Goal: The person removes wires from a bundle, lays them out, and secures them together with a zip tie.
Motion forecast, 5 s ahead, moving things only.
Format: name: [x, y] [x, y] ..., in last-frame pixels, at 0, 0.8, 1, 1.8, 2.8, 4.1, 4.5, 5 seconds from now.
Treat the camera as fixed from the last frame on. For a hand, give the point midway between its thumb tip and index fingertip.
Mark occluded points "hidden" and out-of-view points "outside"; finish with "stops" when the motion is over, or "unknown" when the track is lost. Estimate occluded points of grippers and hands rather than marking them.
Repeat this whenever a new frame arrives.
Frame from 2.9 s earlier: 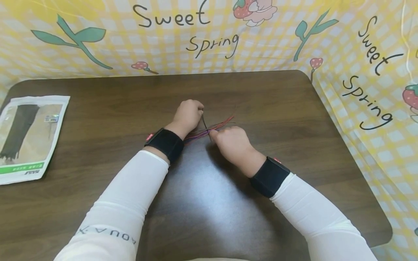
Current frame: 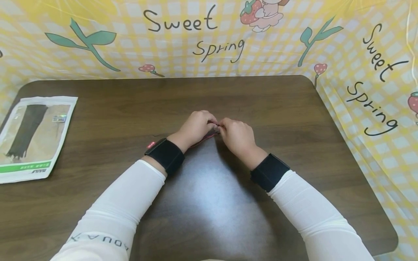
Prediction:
bundle of red and purple wires: [210, 133] [214, 132] [213, 132] [217, 134] [220, 134] [224, 131] stops
black zip tie: [217, 130] [218, 130] [218, 130] [222, 130] [224, 131] [226, 130] stops
left hand: [210, 125] [211, 125] [212, 125] [217, 122] [215, 127] [218, 127] stops
right hand: [213, 126] [217, 128] [218, 128] [222, 125] stops

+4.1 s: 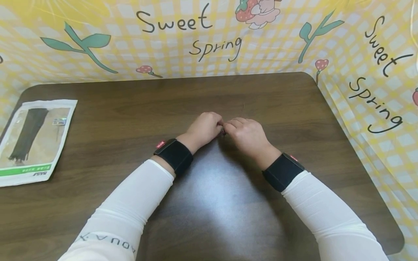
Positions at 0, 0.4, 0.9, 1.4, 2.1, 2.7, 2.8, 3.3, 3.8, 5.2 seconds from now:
black zip tie: [223, 130] [224, 128] [225, 129] [226, 129] [225, 130] [226, 131] [226, 131] [227, 132] [226, 134] [221, 142]
right hand: [221, 126] [221, 125] [221, 126] [224, 127] [222, 129] [225, 131] [225, 131] [226, 134] [225, 139] [215, 163]

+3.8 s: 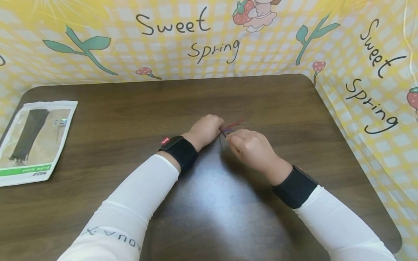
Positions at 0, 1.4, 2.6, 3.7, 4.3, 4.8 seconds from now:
bundle of red and purple wires: [221, 130] [218, 130] [214, 132] [215, 131] [214, 129] [211, 131]
black zip tie: [224, 135] [219, 142] [220, 144] [218, 151] [210, 150] [207, 152]
left hand: [211, 131] [208, 131] [205, 133] [202, 134] stops
right hand: [223, 139] [213, 163] [222, 155] [220, 135] [219, 131] [208, 131]

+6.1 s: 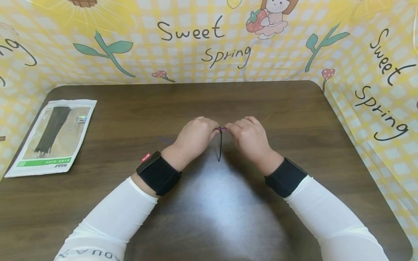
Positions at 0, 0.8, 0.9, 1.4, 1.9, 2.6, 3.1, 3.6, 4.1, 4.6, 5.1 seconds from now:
bundle of red and purple wires: [221, 129] [219, 127] [217, 127] [210, 127] [207, 126] [206, 125] [204, 123] [203, 121] stops
black zip tie: [221, 145] [223, 140] [222, 139] [219, 140] [216, 140] [215, 137] [216, 136] [215, 131] [210, 128] [212, 127] [213, 121]
left hand: [211, 132] [209, 131] [206, 131] [197, 131] [188, 130] [182, 129] [180, 128] [176, 126] [169, 125] stops
right hand: [220, 128] [221, 125] [221, 124] [217, 122] [218, 120] [217, 119] [219, 118] [218, 117] [220, 116] stops

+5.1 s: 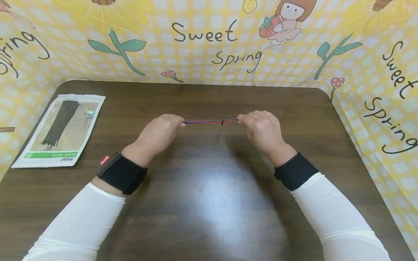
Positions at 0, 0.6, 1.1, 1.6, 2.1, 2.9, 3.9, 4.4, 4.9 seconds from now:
bundle of red and purple wires: [211, 122] [214, 122] [216, 124] [228, 121] [227, 120] [223, 120] [221, 121] [219, 125] [219, 128]
black zip tie: [222, 123] [226, 118] [230, 118] hidden hidden hidden [214, 114] stops
left hand: [177, 126] [182, 126] [186, 123] [223, 121] [219, 124] [212, 125] [207, 126] [204, 128] [205, 131]
right hand: [232, 118] [236, 117] [238, 117] [235, 118] [235, 117] [235, 116] [232, 121] [227, 127] [227, 122]

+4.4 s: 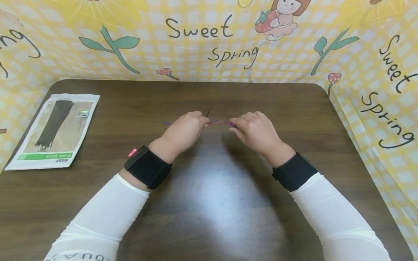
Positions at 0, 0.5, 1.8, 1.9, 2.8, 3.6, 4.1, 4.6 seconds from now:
bundle of red and purple wires: [216, 123] [216, 126] [218, 136] [218, 136] [217, 121] [217, 123] [217, 124] [214, 126]
black zip tie: [208, 113] [210, 115] [216, 127] [217, 127] [218, 118] [213, 130] [213, 131] [212, 139]
left hand: [201, 126] [201, 129] [205, 136] [206, 137] [204, 124] [207, 126] [210, 127] [206, 129]
right hand: [224, 125] [224, 120] [211, 127] [212, 126] [210, 133] [209, 133] [212, 137] [211, 148]

